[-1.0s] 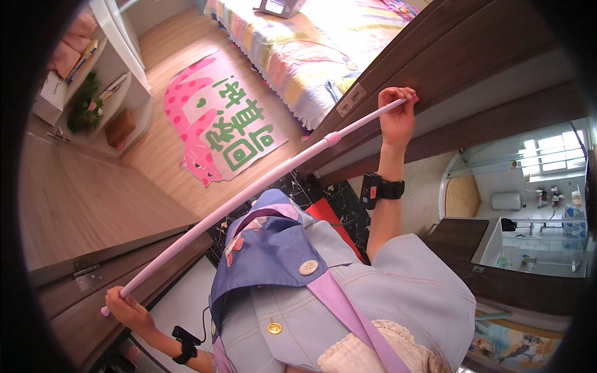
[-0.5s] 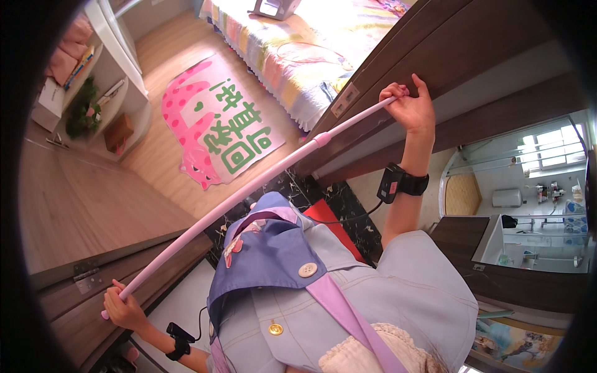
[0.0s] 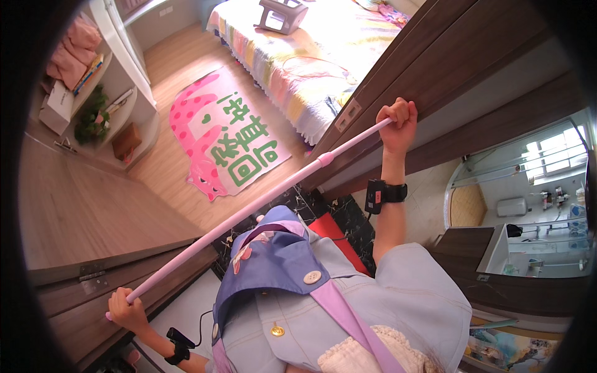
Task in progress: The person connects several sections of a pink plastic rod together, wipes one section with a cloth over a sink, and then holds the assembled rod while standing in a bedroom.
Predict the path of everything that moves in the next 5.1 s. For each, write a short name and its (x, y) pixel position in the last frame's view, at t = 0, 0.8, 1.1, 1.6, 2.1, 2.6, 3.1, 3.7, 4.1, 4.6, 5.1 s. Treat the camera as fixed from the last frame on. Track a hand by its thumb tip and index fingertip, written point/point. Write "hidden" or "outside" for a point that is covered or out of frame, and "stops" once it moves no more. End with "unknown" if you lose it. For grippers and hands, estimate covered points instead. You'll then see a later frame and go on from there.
pink telescopic plastic rod: (258, 203) (225, 222) (221, 223) (239, 231) (230, 154) (231, 62) (257, 6) (323, 9) (355, 1) outside outside
left hand: (120, 287)/(127, 298) (116, 308)/(107, 297) (112, 307)/(107, 303) (134, 304)/(131, 306) (151, 260)/(152, 266) (155, 170)/(153, 165) (192, 79)/(193, 79) (253, 62)/(254, 61) (294, 51)/(295, 50) (327, 36)/(330, 37) (353, 14)/(357, 19)
right hand: (414, 100)/(408, 116) (413, 105)/(401, 95) (408, 93)/(403, 98) (388, 100)/(376, 100) (320, 57)/(321, 62) outside outside outside outside outside outside

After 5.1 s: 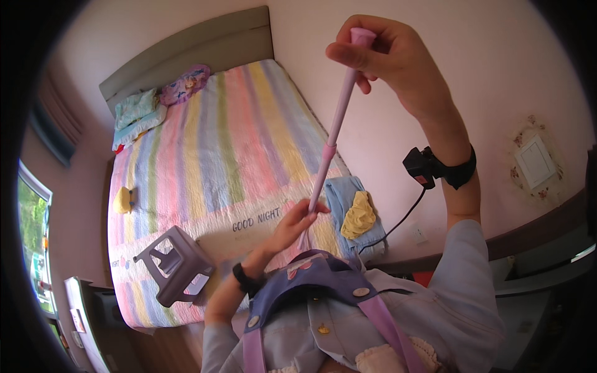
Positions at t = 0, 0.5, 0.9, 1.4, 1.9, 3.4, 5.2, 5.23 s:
pink telescopic plastic rod: (318, 185) (303, 181) (274, 168) (284, 172) (280, 171) (264, 182) (304, 192) (304, 193)
left hand: (317, 213)/(323, 206) (322, 172)/(314, 163) (293, 157)/(282, 152) (292, 149)/(279, 150) (290, 149)/(277, 151) (265, 147)/(254, 155) (324, 157)/(310, 156) (325, 159)/(311, 157)
right hand: (333, 54)/(333, 55) (339, 73)/(297, 32) (408, 100)/(345, 36) (382, 86)/(344, 41) (346, 69)/(312, 46) (334, 106)/(278, 90) (320, 133)/(318, 120) (321, 133)/(318, 119)

